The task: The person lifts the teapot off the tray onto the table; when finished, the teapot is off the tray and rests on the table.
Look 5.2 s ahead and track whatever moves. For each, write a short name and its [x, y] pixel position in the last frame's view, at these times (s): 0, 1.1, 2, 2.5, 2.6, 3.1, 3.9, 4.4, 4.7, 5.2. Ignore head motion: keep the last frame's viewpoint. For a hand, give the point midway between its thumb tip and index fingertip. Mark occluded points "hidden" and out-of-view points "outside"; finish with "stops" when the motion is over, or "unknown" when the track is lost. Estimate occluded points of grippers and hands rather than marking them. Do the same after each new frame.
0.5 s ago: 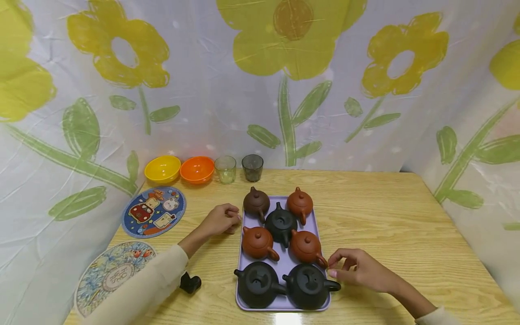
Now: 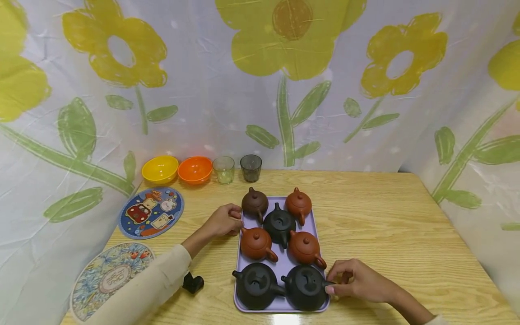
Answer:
black clay teapot: [306, 286] [306, 287] [314, 286] [320, 264] [323, 258] [331, 234] [338, 208] [333, 201] [329, 199] [327, 197]
right hand: [321, 285] [321, 286] [329, 279] [336, 259] [338, 253] [345, 231] [348, 207] [341, 200] [336, 198] [335, 195]

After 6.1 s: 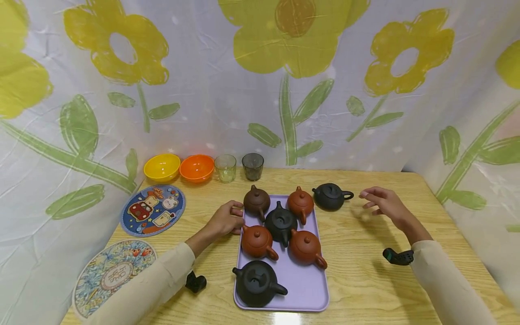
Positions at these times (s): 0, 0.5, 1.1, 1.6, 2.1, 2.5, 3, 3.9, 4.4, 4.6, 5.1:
red clay teapot: [306, 246] [306, 246] [306, 246] [305, 246] [304, 246] [304, 250] [308, 248] [321, 240] [330, 236] [332, 233] [336, 227]
right hand: [354, 193] [344, 220] [314, 258] [308, 259] [308, 259] [310, 260] [317, 254] [332, 242] [340, 236] [341, 233] [345, 225]

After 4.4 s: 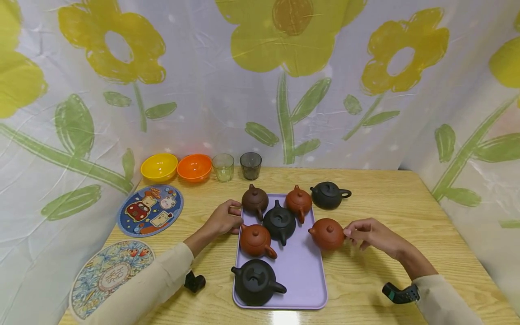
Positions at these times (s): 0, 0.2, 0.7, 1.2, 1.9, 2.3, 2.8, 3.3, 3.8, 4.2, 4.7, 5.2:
red clay teapot: [328, 234] [331, 231] [334, 225] [335, 223] stops
right hand: [338, 234] [339, 231] [343, 224] [344, 222] [343, 220] [343, 216] [352, 207] [334, 218] [302, 244] [282, 265] [269, 282] [269, 285]

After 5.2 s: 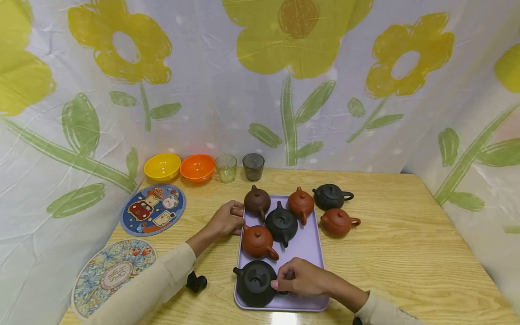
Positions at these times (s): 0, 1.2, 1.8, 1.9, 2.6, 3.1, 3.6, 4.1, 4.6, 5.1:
black clay teapot: [257, 283] [261, 282] [275, 278] [279, 277] [304, 276] [319, 271] [337, 261] [345, 257] stops
right hand: [271, 286] [276, 284] [293, 277] [296, 276] [320, 272] [337, 268] [351, 259] [360, 257] [360, 256] [364, 239]

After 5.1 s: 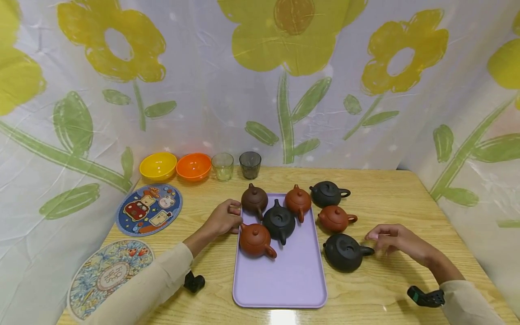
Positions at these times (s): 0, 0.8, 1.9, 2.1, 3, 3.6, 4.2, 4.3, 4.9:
red clay teapot: [255, 239] [255, 239] [255, 239] [255, 239] [256, 240] [258, 242] [262, 247] [263, 248] [281, 261]
right hand: [361, 236] [322, 236] [268, 250] [266, 250] [260, 251] [261, 253] [269, 258] [272, 259] [295, 269]

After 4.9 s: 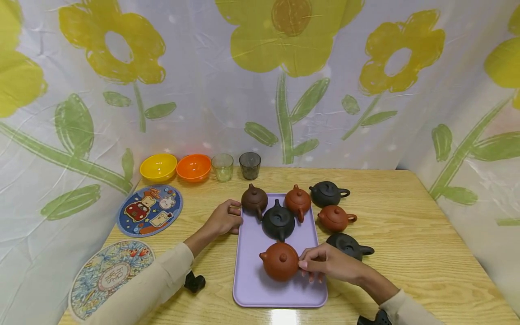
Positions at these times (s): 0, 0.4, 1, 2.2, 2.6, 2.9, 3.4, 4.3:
red clay teapot: [281, 261] [298, 276] [329, 293] [353, 293] stops
right hand: [295, 268] [315, 279] [347, 292] [367, 281] [365, 260] [340, 247] [300, 236] [277, 240]

